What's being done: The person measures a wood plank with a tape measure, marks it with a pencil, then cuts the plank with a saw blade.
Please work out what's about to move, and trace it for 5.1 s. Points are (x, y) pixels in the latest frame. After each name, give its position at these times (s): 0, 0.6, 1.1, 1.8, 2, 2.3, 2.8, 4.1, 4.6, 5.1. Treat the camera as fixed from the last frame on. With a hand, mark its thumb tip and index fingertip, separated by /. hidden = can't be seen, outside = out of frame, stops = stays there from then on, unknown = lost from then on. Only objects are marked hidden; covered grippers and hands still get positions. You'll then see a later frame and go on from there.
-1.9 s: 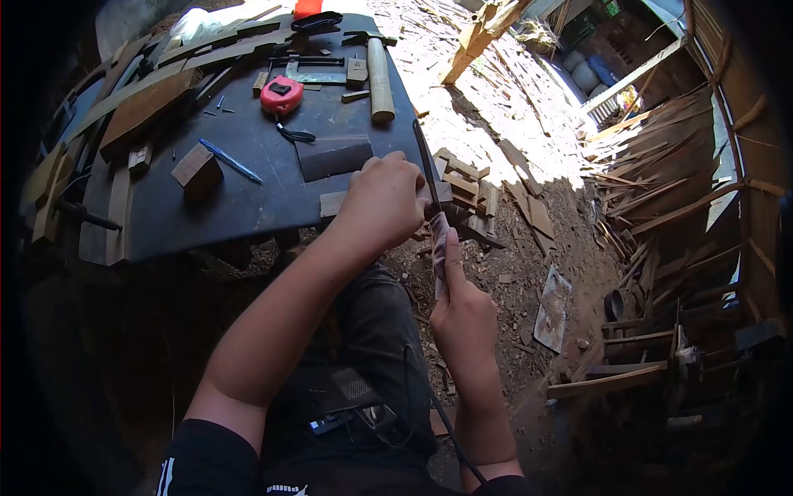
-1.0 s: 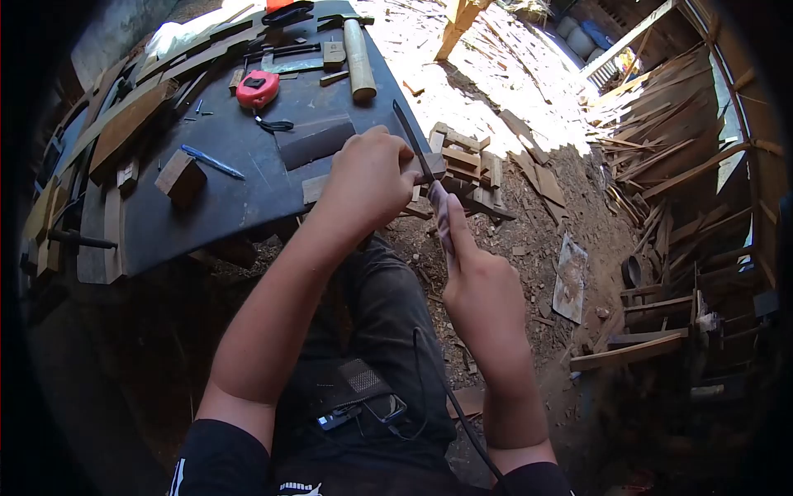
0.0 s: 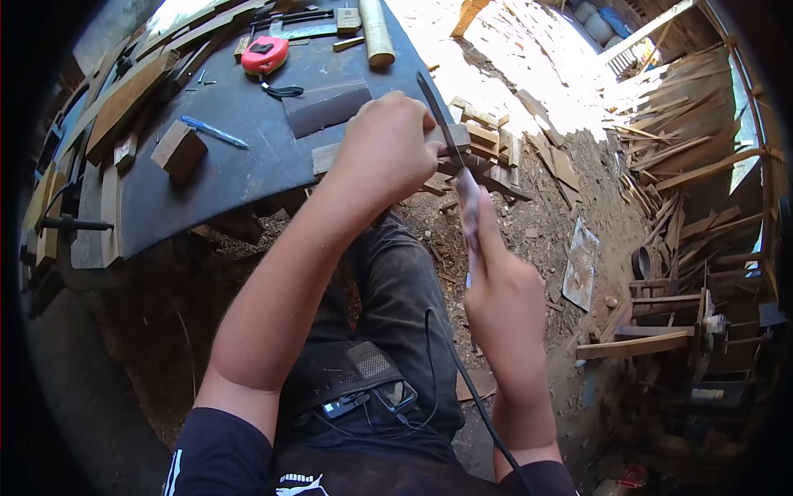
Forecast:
hacksaw blade with cloth-wrapped handle: (461, 166) (451, 135) (451, 137) (466, 216) (462, 177) (468, 230) (474, 234) (456, 175) (458, 199) (464, 188)
right hand: (482, 250)/(486, 190) (462, 205)/(471, 152) (479, 226)/(481, 164) (478, 295)/(486, 240) (477, 262)/(482, 206) (475, 307)/(492, 257) (485, 313)/(498, 260) (460, 253)/(473, 204) (462, 271)/(478, 222) (479, 259)/(482, 210)

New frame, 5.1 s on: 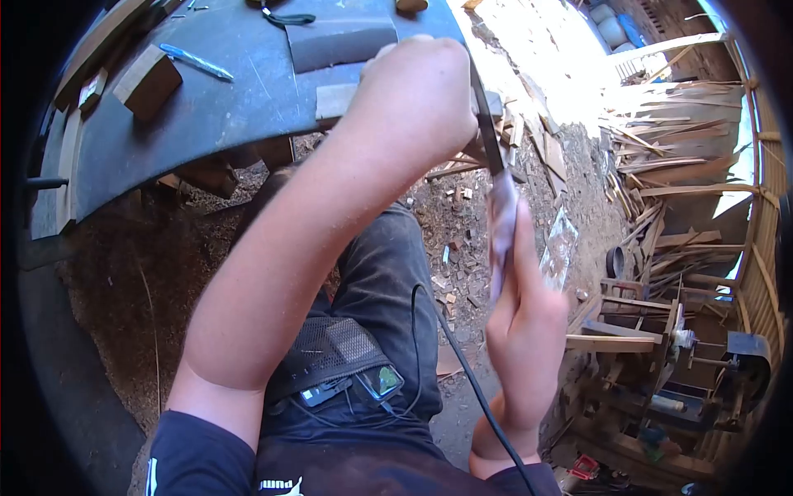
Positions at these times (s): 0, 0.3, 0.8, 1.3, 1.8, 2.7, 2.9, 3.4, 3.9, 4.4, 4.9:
hacksaw blade with cloth-wrapped handle: (497, 165) (492, 175) (493, 176) (484, 115) (489, 146) (492, 212) (482, 107) (489, 151) (490, 177) (488, 119) (488, 183)
right hand: (501, 249)/(515, 194) (481, 258)/(517, 201) (478, 255)/(505, 195) (486, 207)/(509, 144) (483, 253)/(505, 185) (486, 297)/(513, 239) (489, 205)/(500, 140) (484, 250)/(505, 182) (485, 251)/(515, 189) (494, 232)/(512, 157) (484, 265)/(508, 202)

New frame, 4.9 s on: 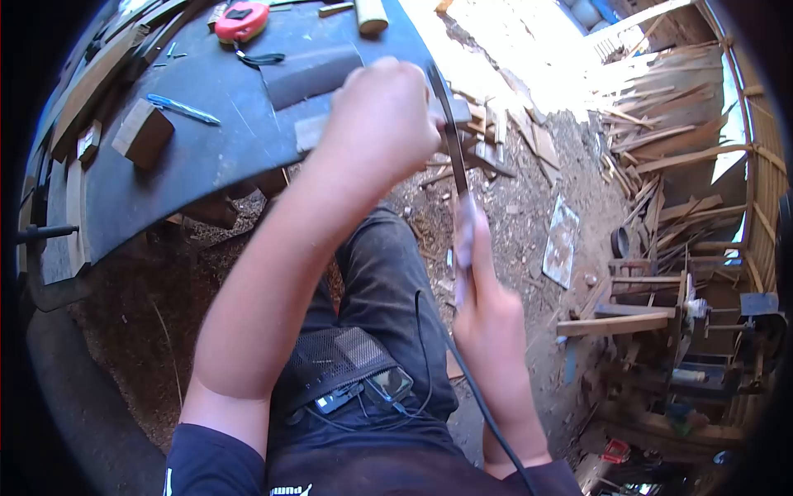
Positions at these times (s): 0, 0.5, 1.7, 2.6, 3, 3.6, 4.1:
hacksaw blade with cloth-wrapped handle: (462, 186) (464, 179) (453, 136) (470, 204) (449, 128) (460, 159) (451, 120)
right hand: (470, 263)/(482, 201) (471, 250)/(479, 186) (473, 233)/(484, 166) (495, 309)/(504, 249) (468, 232)/(478, 165) (481, 245)/(478, 236) (454, 204)/(458, 195)

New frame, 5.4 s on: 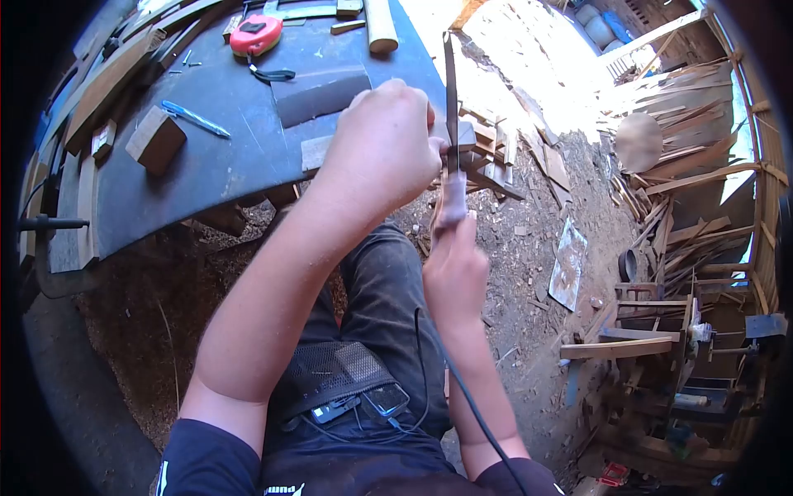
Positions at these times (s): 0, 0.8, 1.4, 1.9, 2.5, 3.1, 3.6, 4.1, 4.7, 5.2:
hacksaw blade with cloth-wrapped handle: (454, 155) (447, 129) (471, 215) (455, 145) (465, 208) (461, 174) (472, 199) (455, 144) (452, 146) (462, 199)
left hand: (430, 135)/(412, 118) (437, 144)/(418, 125) (436, 141)/(415, 120) (436, 142)/(416, 126) (429, 134)/(411, 127) (434, 140)/(417, 130) (426, 139)/(413, 125) (437, 144)/(421, 132) (436, 138)/(423, 128) (436, 137)/(424, 120)
right hand: (442, 225)/(451, 225) (442, 196)/(452, 191) (478, 287)/(483, 278) (469, 213)/(467, 211) (461, 254)/(466, 242) (457, 246)/(465, 230) (480, 262)/(480, 260) (455, 200)/(462, 198) (468, 217)/(467, 204) (469, 272)/(470, 264)

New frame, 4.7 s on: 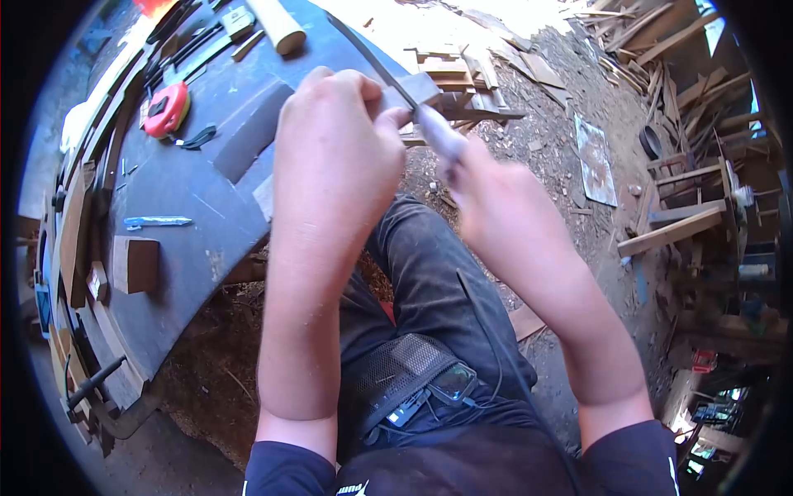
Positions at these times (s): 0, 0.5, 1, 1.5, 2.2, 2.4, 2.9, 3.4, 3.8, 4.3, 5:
hacksaw blade with cloth-wrapped handle: (414, 107) (453, 159) (423, 109) (437, 142) (449, 177) (532, 236) (475, 231) (457, 226) (463, 227) (474, 257) hidden
left hand: (388, 110)/(370, 106) (388, 109)/(366, 97) (387, 109)/(365, 100) (387, 113)/(371, 108) (392, 111)/(368, 97) (397, 111)/(373, 92) (397, 116)/(374, 90) (404, 114)/(383, 88) (351, 86)/(351, 98) (175, 110)/(190, 124) (155, 118)/(186, 128)
right hand: (467, 177)/(461, 162) (492, 236)/(491, 226) (476, 192)/(471, 161) (459, 223)/(471, 206) (492, 253)/(499, 243) (564, 301)/(565, 292) (490, 276)/(491, 274) (480, 267)/(477, 265) (479, 258)/(476, 254) (474, 259)/(475, 256) (483, 286)/(487, 285)

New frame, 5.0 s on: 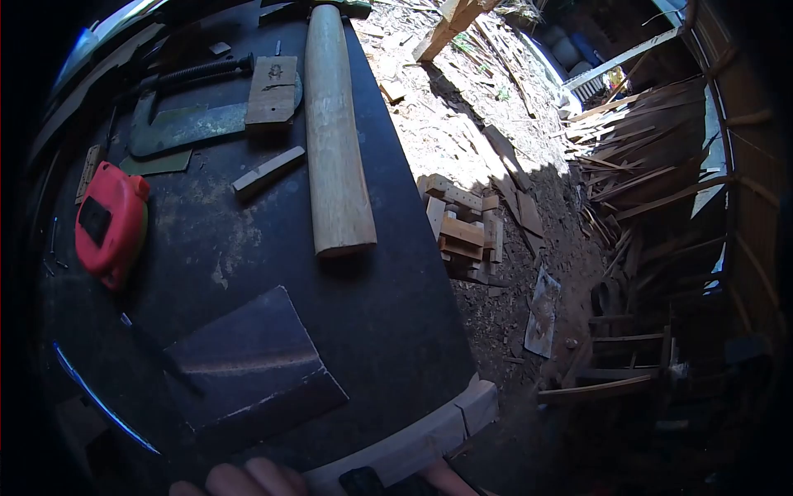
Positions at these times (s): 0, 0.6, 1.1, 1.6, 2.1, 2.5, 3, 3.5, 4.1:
hacksaw blade with cloth-wrapped handle: hidden hidden hidden (529, 435) (492, 495) (471, 440) (465, 444) (475, 491) (462, 422)
right hand: (412, 442)/(415, 441) (415, 437)/(420, 429) (419, 433)/(425, 420) (520, 481)/(550, 456) outside (465, 480)/(492, 454) (449, 484)/(481, 463) outside (460, 477)/(475, 466)

